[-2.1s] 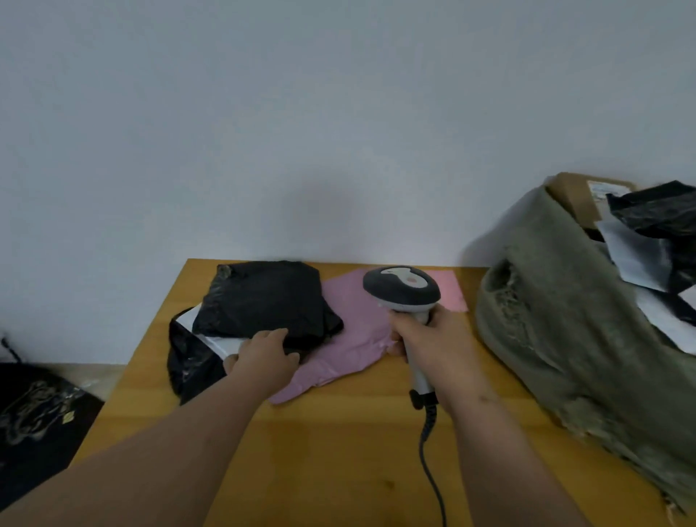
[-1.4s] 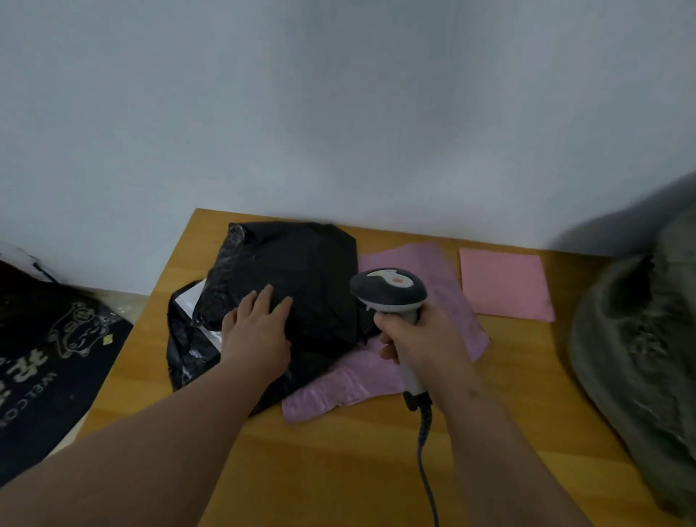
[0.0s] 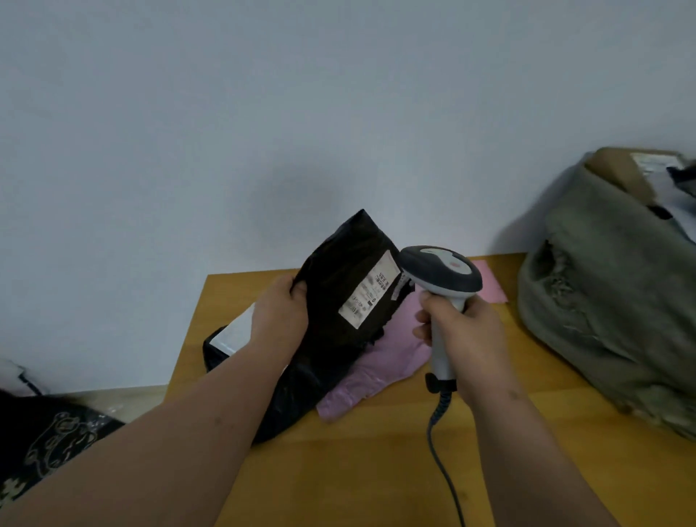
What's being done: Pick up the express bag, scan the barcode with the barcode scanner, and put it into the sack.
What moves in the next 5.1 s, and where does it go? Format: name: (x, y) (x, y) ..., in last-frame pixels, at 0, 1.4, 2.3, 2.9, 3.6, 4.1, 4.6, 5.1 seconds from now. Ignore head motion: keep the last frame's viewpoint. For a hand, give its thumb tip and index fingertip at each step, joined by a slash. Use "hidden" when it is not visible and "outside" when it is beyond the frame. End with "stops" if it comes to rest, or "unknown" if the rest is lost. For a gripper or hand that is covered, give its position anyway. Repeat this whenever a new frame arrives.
handheld barcode scanner: (442, 308) (488, 379) (478, 374) (479, 376) (509, 378) (589, 352) outside outside
flat black express bag: (350, 283) (383, 382) (380, 384) (380, 385) (387, 368) (403, 285) (500, 192) outside
left hand: (298, 278)/(304, 291) (344, 378)/(320, 377) (344, 371)/(324, 375) (347, 381)/(327, 380) (358, 350)/(352, 336) (409, 272)/(410, 257) (544, 173)/(562, 153) outside
right hand: (421, 294)/(422, 300) (463, 363)/(465, 373) (454, 358)/(455, 370) (455, 360)/(456, 372) (484, 361)/(483, 371) (562, 337)/(561, 349) outside outside

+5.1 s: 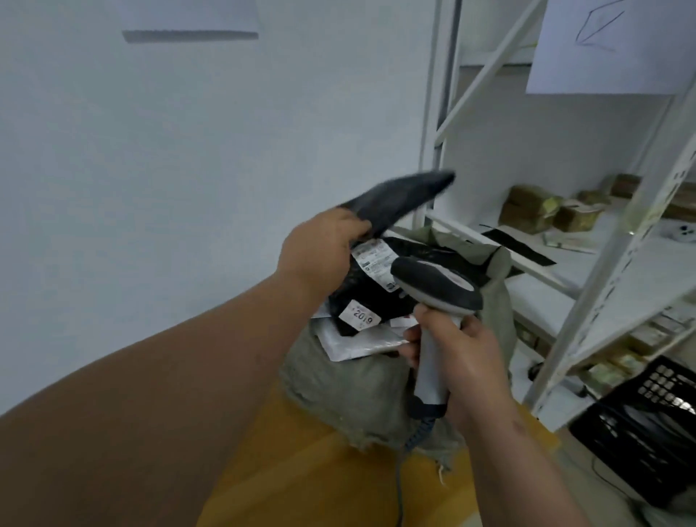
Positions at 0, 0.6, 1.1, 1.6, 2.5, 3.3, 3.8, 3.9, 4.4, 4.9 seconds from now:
handheld barcode scanner: (437, 324) (412, 333) (258, 373) (100, 445) (82, 445) (11, 468) (35, 471) (62, 461) (171, 437) (195, 435)
flat black express bag: (381, 206) (383, 261) stops
small white padded mailer: outside outside outside outside outside outside outside outside (85, 402) (117, 392)
left hand: (340, 238)/(367, 219) (353, 313)/(366, 287) (176, 377)/(185, 342) outside outside outside outside outside (28, 427)/(43, 417) (67, 411)/(81, 405)
right hand: (413, 306)/(415, 314) (391, 319)/(391, 329) (233, 365)/(237, 380) (71, 443)/(81, 450) (58, 449)/(72, 452) outside (10, 468)/(10, 476) (39, 459)/(38, 467) (150, 429)/(147, 440) (170, 426)/(172, 437)

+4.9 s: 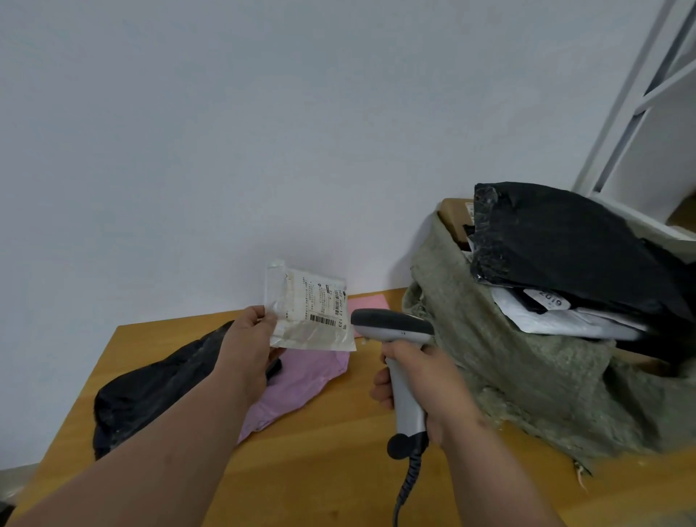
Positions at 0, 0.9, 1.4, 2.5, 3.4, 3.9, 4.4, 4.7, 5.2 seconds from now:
handheld barcode scanner: (400, 363) (560, 326) (689, 313) (421, 329) (292, 332) (272, 339) (246, 349) (263, 363) (360, 375)
small white padded mailer: (309, 310) (474, 177) (575, 235) stops
large crumpled black express bag: (169, 386) (169, 386) (169, 386) (169, 386) (169, 386) (159, 340) (124, 324) (129, 341) (229, 316)
left hand: (274, 315)/(284, 313) (438, 190)/(449, 153) (556, 264)/(582, 256) (328, 328)/(328, 301) (228, 411)/(211, 379) (191, 366)/(194, 364) (136, 320)/(144, 309) (135, 320)/(146, 301) (196, 285)/(207, 267)
right hand: (379, 349)/(378, 360) (540, 305)/(533, 309) (667, 291)/(657, 296) (401, 314)/(401, 326) (279, 330)/(282, 337) (257, 335)/(261, 343) (228, 343)/(231, 350) (243, 353)/(245, 359) (343, 369)/(343, 373)

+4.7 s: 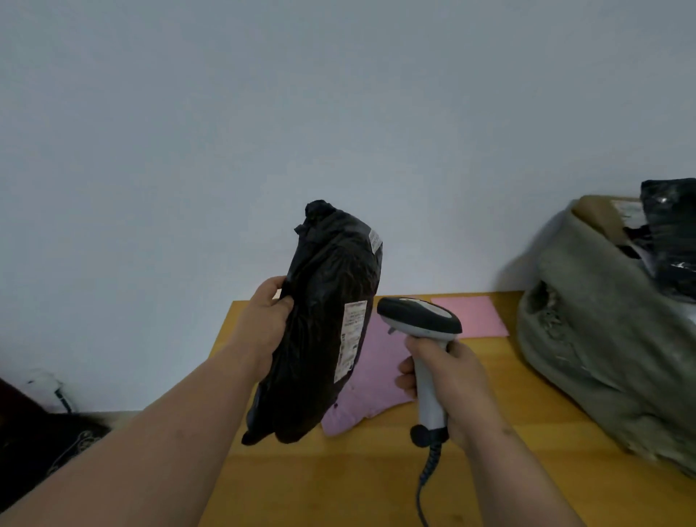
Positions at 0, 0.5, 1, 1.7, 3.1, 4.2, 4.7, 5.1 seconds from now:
handheld barcode scanner: (425, 354) (546, 382) (670, 416) (658, 429) outside outside (497, 337) (445, 337)
large crumpled black express bag: (323, 317) (378, 294) (422, 292) (401, 290) (544, 123) (685, 254) stops
left hand: (291, 297)/(299, 280) (357, 269)/(366, 252) (425, 271)/(434, 254) (407, 270)/(414, 252) (618, 146)/(656, 105) (658, 232)/(654, 194) (398, 338)/(385, 307) (386, 383)/(370, 340)
right hand: (405, 342)/(405, 347) (524, 373)/(522, 377) (638, 399)/(637, 406) (623, 413)/(625, 422) outside outside (478, 332)/(479, 338) (430, 334)/(432, 336)

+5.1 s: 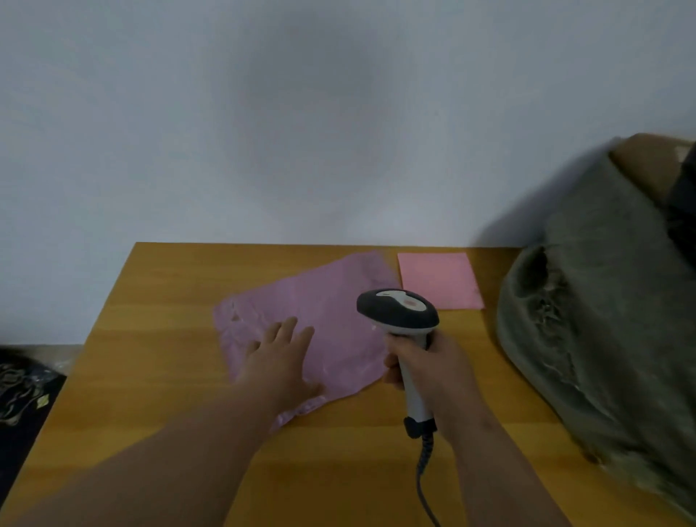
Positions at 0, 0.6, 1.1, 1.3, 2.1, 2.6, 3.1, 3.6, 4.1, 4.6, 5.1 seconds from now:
handheld barcode scanner: (407, 347) (408, 322) (446, 331) (470, 363) outside outside outside outside outside outside outside
large mauve express bag: (321, 331) (325, 323) (325, 302) (319, 312) (331, 339) (382, 327) (396, 324) (386, 306) outside outside outside
left hand: (325, 381)/(311, 319) (314, 352)/(314, 349) (310, 288)/(317, 273) (332, 286)/(323, 295) (291, 379)/(323, 376) (397, 371)/(430, 349) (443, 378)/(477, 358) (433, 348)/(459, 361) outside outside outside
right hand: (386, 341)/(388, 342) (388, 317)/(392, 321) (422, 323)/(424, 324) (446, 354)/(444, 366) outside outside outside outside outside outside outside

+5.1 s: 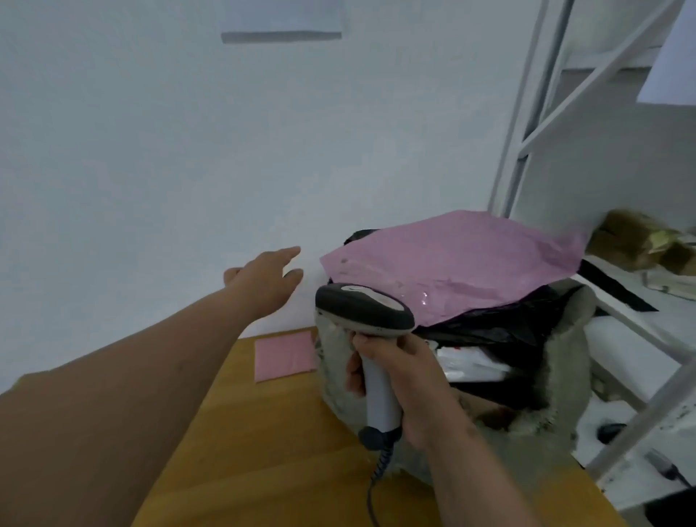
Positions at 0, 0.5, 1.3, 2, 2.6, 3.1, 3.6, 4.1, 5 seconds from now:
handheld barcode scanner: (373, 350) (250, 373) (282, 361) (234, 376) (164, 414) (216, 414) (418, 357) (425, 347) (92, 461)
small pink padded mailer: (286, 355) (286, 355) (286, 355) (200, 317) (130, 310) (164, 301) (390, 196) (448, 252) hidden
left hand: (299, 265)/(299, 244) (193, 367)/(194, 351) (267, 375)/(275, 348) (179, 340)/(188, 334) (109, 336)/(127, 330) (143, 326)/(161, 317) (336, 215)/(359, 199) (361, 260)/(375, 242) (12, 428)/(24, 402)
right hand: (353, 343)/(350, 340) (238, 366)/(235, 378) (269, 356)/(270, 360) (224, 368)/(217, 377) (143, 400)/(142, 409) (198, 395)/(194, 409) (399, 337)/(391, 354) (404, 332)/(403, 342) (76, 452)/(71, 468)

